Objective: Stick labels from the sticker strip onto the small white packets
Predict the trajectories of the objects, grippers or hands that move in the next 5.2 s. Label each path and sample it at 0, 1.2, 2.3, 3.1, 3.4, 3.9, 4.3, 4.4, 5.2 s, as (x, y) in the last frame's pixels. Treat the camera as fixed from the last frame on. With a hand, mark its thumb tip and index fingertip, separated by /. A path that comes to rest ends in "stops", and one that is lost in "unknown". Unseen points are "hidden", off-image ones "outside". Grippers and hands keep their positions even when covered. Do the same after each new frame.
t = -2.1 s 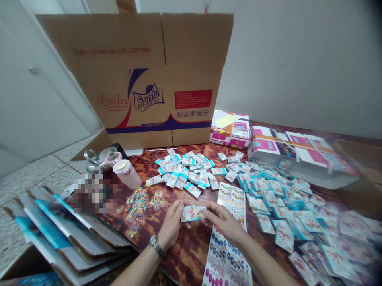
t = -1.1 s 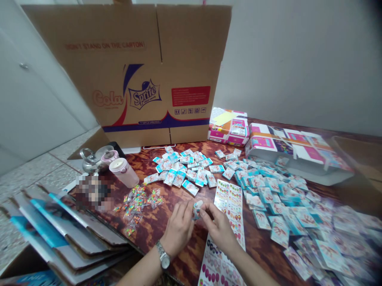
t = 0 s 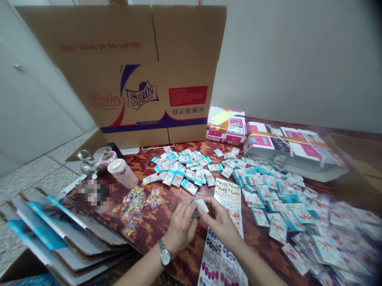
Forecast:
small white and blue packet: (201, 207) (238, 187) hidden hidden hidden hidden hidden hidden hidden
small nail sticker sheet: hidden hidden (219, 224) (214, 229) (215, 230) (200, 222) (191, 227) (192, 226) (191, 210)
left hand: (192, 218)/(200, 206) (205, 220)/(205, 198) (212, 238)/(216, 223) (212, 218)/(214, 220) (212, 221)/(217, 224) (202, 224)/(202, 214) (188, 225)/(189, 216) (172, 213)/(174, 206) (187, 217)/(194, 208)
right hand: (201, 209)/(198, 203) (245, 187)/(248, 178) (233, 239)/(228, 214) (221, 242)/(212, 241) (216, 224)/(212, 216) (212, 234)/(201, 228) (193, 225)/(191, 227) (192, 223)/(192, 229) (190, 210)/(187, 212)

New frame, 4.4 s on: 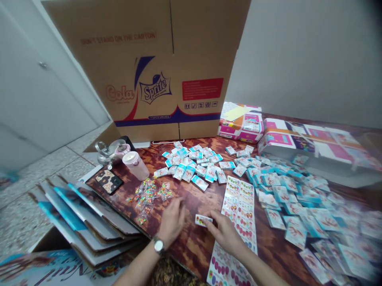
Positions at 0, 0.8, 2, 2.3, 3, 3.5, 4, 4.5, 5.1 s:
small white and blue packet: (189, 172) (189, 172) (193, 180) (198, 199) (205, 208) (210, 206) (211, 210) (216, 210) (212, 211)
small nail sticker sheet: (204, 221) (203, 205) (213, 200) (213, 196) (216, 204) hidden hidden hidden hidden
left hand: (183, 206)/(185, 199) (199, 211)/(206, 203) (195, 184)/(197, 176) (194, 194)/(199, 192) (203, 196)/(208, 203) (207, 204)/(209, 197) (206, 216)/(212, 200) (209, 221)/(217, 210) (208, 217)/(214, 203)
right hand: (204, 218)/(203, 223) (202, 205)/(198, 206) (217, 199)/(214, 200) (216, 194)/(213, 195) (213, 204)/(214, 203) (215, 202)/(216, 200) (215, 210)/(212, 207) (216, 210)/(212, 206) (218, 209)/(210, 203)

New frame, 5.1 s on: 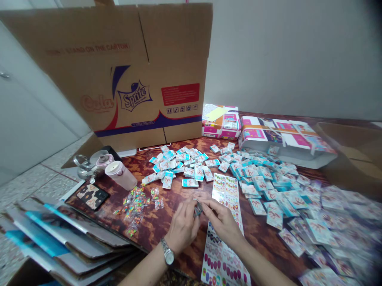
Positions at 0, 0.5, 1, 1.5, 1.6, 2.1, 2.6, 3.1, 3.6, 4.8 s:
small white and blue packet: (198, 209) (196, 209) (242, 170) hidden hidden hidden hidden hidden hidden hidden
small bag of colorful beads: hidden hidden hidden (181, 215) (186, 219) (187, 209) stops
small bag of colorful beads: hidden hidden hidden hidden hidden (160, 214) (181, 228) (183, 227) (185, 227) hidden
left hand: (195, 216)/(200, 201) (194, 216)/(194, 195) (199, 213)/(195, 192) (174, 218)/(174, 203) (168, 218)/(167, 205) (166, 223)/(159, 209) (175, 247)/(179, 228) (174, 230)/(170, 212) (187, 227)/(188, 212) (205, 220)/(209, 214)
right hand: (203, 206)/(196, 202) (203, 215)/(194, 204) (249, 176)/(248, 172) (216, 194)/(215, 184) (208, 202)/(204, 192) (194, 223)/(190, 204) (218, 219)/(213, 207) (217, 233)/(217, 201) (216, 219)/(213, 211) (211, 218)/(207, 212)

